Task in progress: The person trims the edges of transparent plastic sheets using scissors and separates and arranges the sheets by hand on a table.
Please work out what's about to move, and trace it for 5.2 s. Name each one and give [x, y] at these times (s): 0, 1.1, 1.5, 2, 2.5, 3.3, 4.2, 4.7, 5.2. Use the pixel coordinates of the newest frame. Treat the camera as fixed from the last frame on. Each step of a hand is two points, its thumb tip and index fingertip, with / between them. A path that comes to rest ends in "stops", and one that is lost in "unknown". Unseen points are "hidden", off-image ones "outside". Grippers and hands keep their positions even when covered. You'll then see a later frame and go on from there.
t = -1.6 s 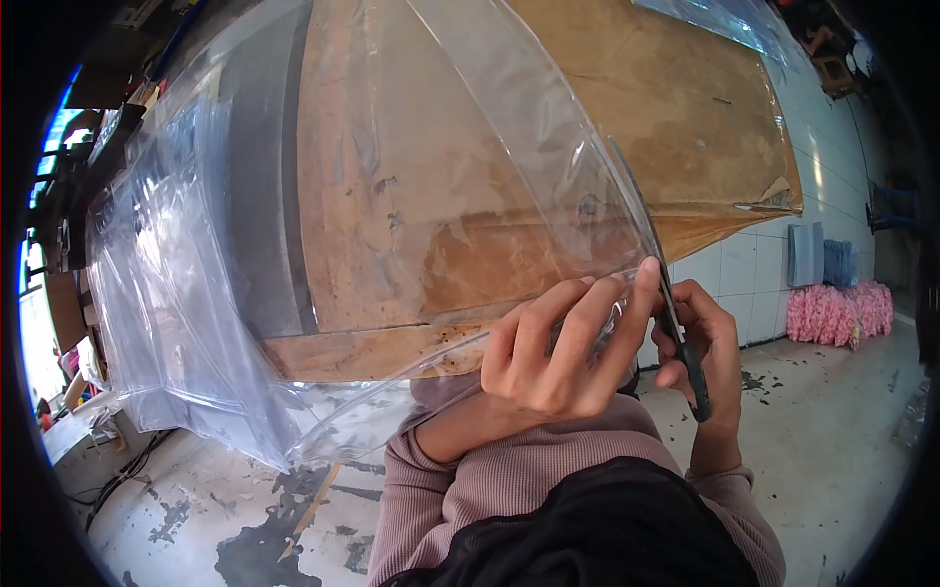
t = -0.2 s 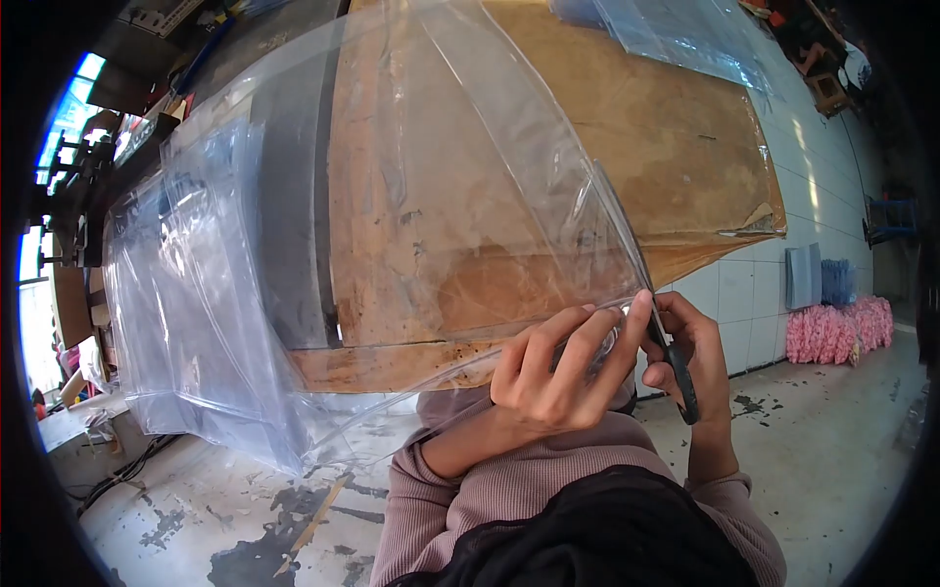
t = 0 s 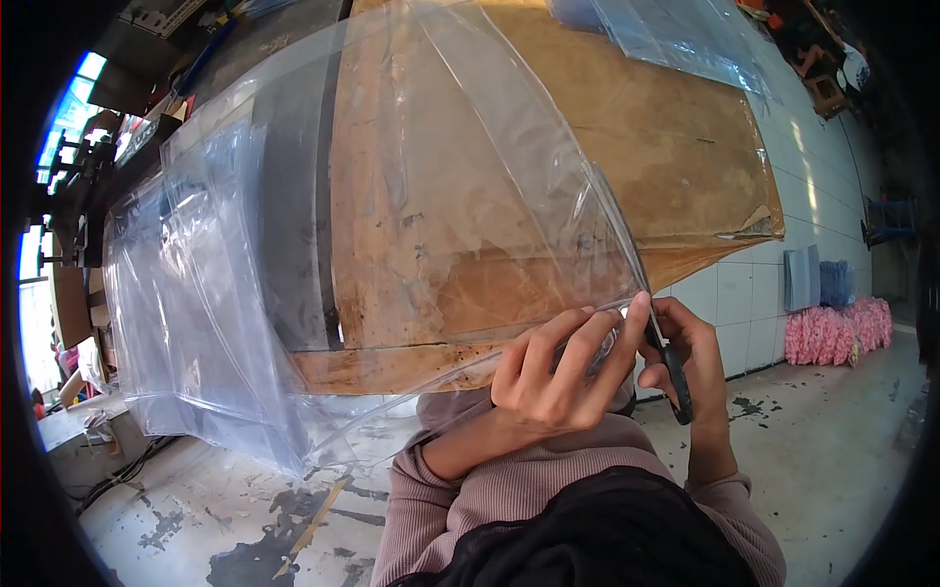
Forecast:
black-handled scissors: [646, 301] [681, 162] [681, 162] [681, 162] [681, 162] [681, 162] [681, 162] [686, 167] [694, 328]
transparent plastic sheet: [411, 205] [408, 207] [408, 205] [416, 194] [414, 182] [407, 182] [400, 197] [443, 221] [438, 222]
left hand: [599, 350]/[636, 301] [597, 347]/[608, 325] [597, 349]/[606, 330] [599, 365]/[606, 353] [602, 362]/[611, 349] [602, 360]/[611, 348] [577, 259]/[611, 215] [636, 215]/[621, 201] [638, 194]/[629, 173]
right hand: [628, 388]/[632, 314] [645, 316]/[633, 285] [642, 306]/[639, 278] [688, 26]/[694, 17] [624, 263]/[657, 224] [629, 249]/[632, 244] [647, 246]/[634, 254] [720, 219]/[724, 171] [679, 392]/[681, 350]

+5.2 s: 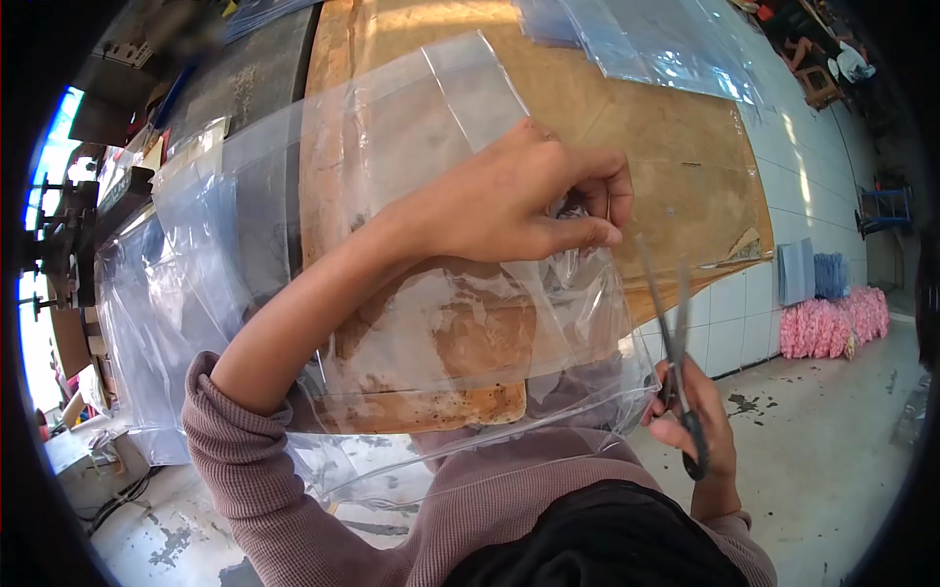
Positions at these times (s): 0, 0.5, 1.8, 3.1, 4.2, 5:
black-handled scissors: [674, 360] [661, 358] [650, 353] stops
left hand: [611, 240]/[603, 217] [604, 236]/[600, 216] [604, 218]/[604, 215] [589, 206]/[592, 194] [590, 196]/[591, 190] [590, 192]/[594, 185]
right hand: [652, 430]/[659, 382] [646, 409]/[671, 381] [627, 407]/[645, 377] [630, 400]/[642, 365] stops

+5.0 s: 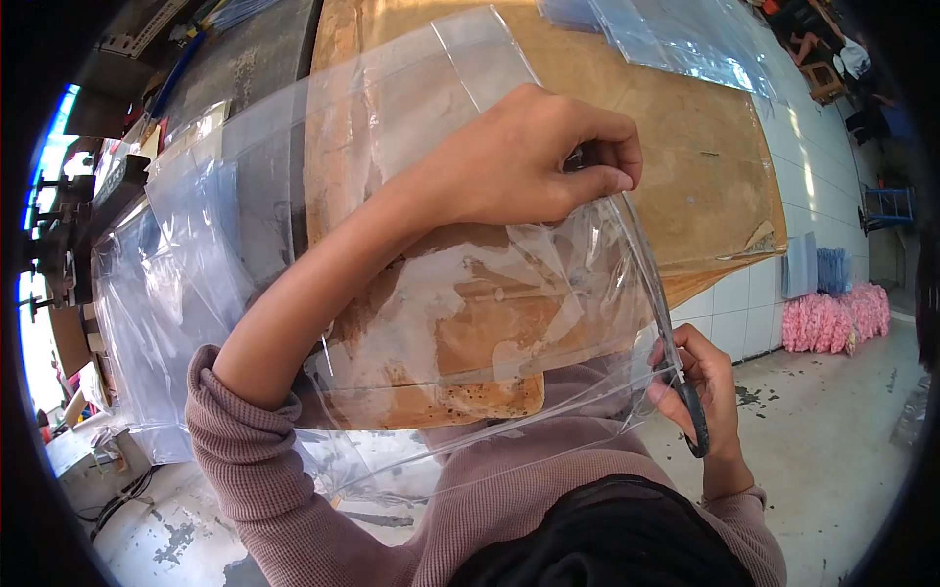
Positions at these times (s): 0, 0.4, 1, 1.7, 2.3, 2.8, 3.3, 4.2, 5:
black-handled scissors: [667, 338] [666, 336] [671, 332] [664, 330] [669, 324] [669, 317] [666, 318] [662, 320] [697, 174]
transparent plastic sheet: [411, 260] [412, 261] [408, 249] [410, 249] [410, 252] [408, 251] [410, 253] [411, 253] [401, 293]
left hand: [615, 178]/[618, 171] [615, 177]/[621, 172] [598, 178]/[584, 154] [601, 175]/[586, 153] [601, 169]/[588, 149] [586, 158]/[618, 119] [589, 163]/[628, 110] [580, 168]/[631, 101] [566, 188]/[639, 120]
right hand: [645, 389]/[657, 353] [645, 386]/[655, 352] [651, 390]/[660, 355] [646, 387]/[674, 314] [643, 384]/[648, 336] [639, 380]/[649, 331] [631, 380]/[647, 330] [626, 372]/[645, 328] [736, 253]/[752, 205]

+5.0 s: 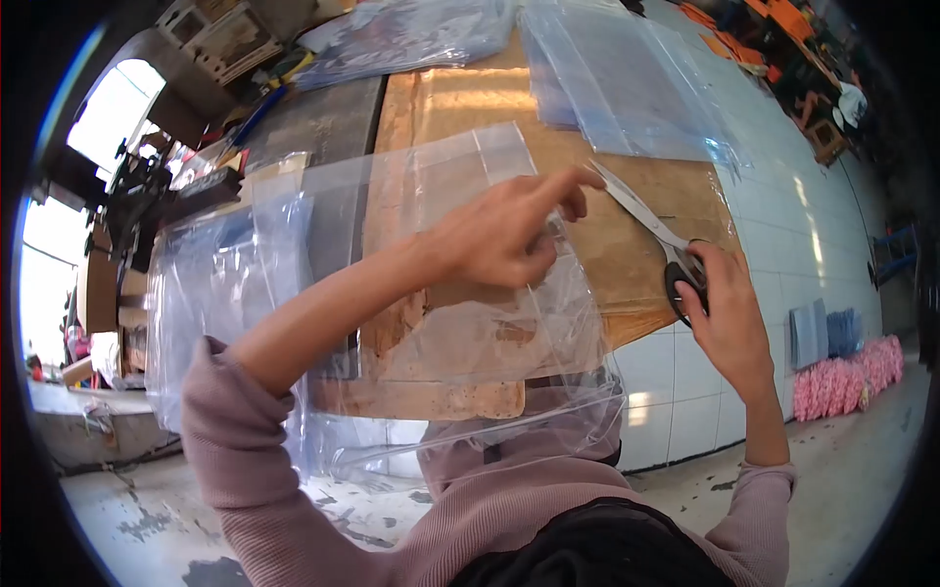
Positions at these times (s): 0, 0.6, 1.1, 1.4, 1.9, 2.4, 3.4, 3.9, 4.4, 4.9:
black-handled scissors: [668, 239] [663, 233] [663, 233] [663, 233] [663, 233] [663, 233] [663, 233] [663, 233] [663, 233] [652, 227]
transparent plastic sheet: [426, 301] [423, 277] [418, 258] [419, 257] [418, 258] [414, 257] [414, 266] [420, 299] [409, 263] [354, 278]
left hand: [541, 239]/[588, 191] [548, 340]/[604, 342] [553, 345]/[579, 332] [555, 343]/[592, 334] [560, 340]/[591, 317] [557, 347]/[576, 323] [560, 338]/[579, 324] [508, 166]/[527, 123] [335, 20]/[349, 4] [382, 483]/[393, 448]
right hand: [689, 291]/[695, 247] [619, 314]/[600, 296] [603, 261]/[590, 242] [555, 67]/[555, 61] [602, 228]/[581, 193] [594, 257]/[579, 241] [548, 208]/[561, 192] [552, 199]/[557, 174] [663, 195]/[664, 170] [683, 293]/[689, 244]

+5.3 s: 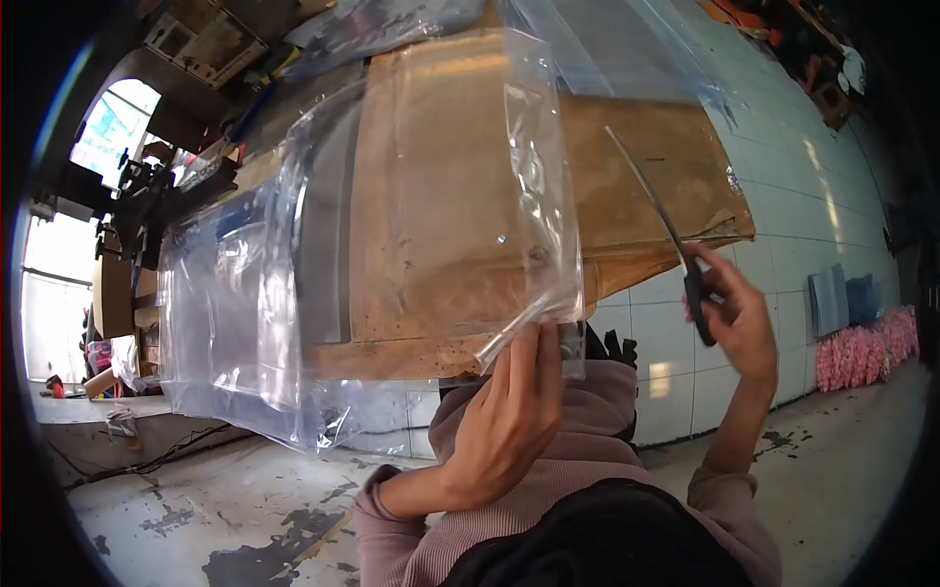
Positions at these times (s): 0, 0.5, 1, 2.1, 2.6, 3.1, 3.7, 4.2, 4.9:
black-handled scissors: [677, 245] [640, 366] [616, 374] [602, 349] [599, 351] [601, 361] [601, 355] [602, 348] [600, 344]
transparent plastic sheet: [426, 235] [431, 224] [443, 222] [440, 229] [442, 226] [441, 228] [445, 227] stops
left hand: [545, 371]/[546, 321] [524, 345]/[535, 286] [569, 349]/[557, 292] [534, 341]/[581, 293] [528, 346]/[582, 295] [532, 359]/[575, 302] [526, 347]/[583, 293] [533, 353]/[580, 299] [524, 347]/[583, 292]
right hand: [697, 312]/[693, 252] [627, 420]/[622, 388] [622, 427]/[596, 401] [589, 391]/[577, 363] [591, 399]/[578, 358] [599, 412]/[585, 371] [591, 411]/[585, 374] [597, 403]/[587, 369] [596, 400]/[586, 359]

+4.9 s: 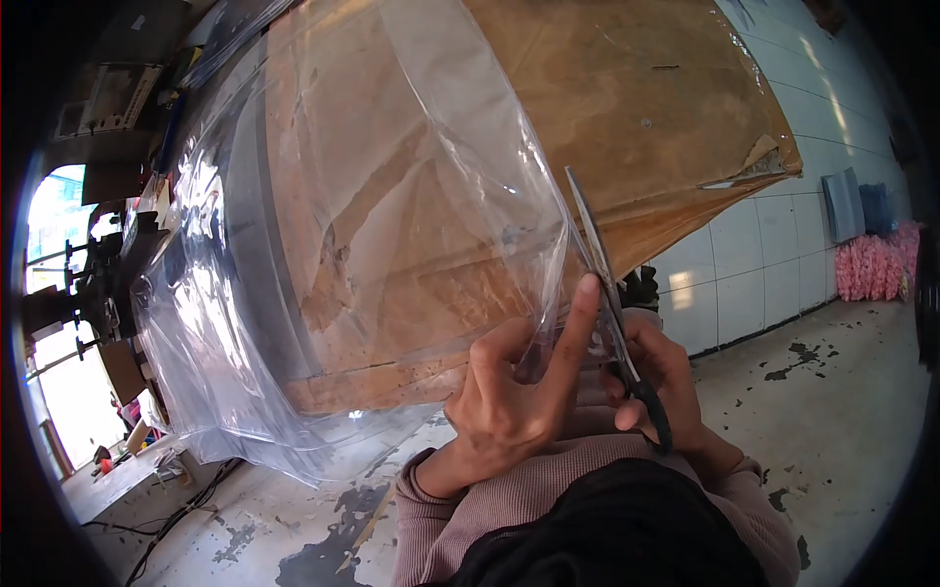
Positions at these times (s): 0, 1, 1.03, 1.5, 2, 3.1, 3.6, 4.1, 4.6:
black-handled scissors: [615, 330] [617, 326] [617, 326] [633, 329] [664, 103] [657, 106] stops
transparent plastic sheet: [379, 217] [382, 217] [382, 218] [379, 213] [309, 238] [302, 243] [346, 240] [396, 265] [560, 165]
left hand: [518, 350]/[585, 284] [532, 354]/[581, 289] [534, 355]/[580, 290] [553, 351]/[575, 284] [479, 397]/[467, 341] [465, 441]/[434, 432] [509, 423]/[506, 414] [572, 464]/[603, 471] [429, 413]/[355, 377]
right hand: [611, 430]/[599, 347] [603, 428]/[600, 335] [604, 427]/[601, 335] [617, 415]/[627, 335] [700, 182]/[718, 132] [741, 122]/[730, 128] [559, 339]/[531, 289] [603, 290]/[610, 307] [772, 244]/[760, 206]

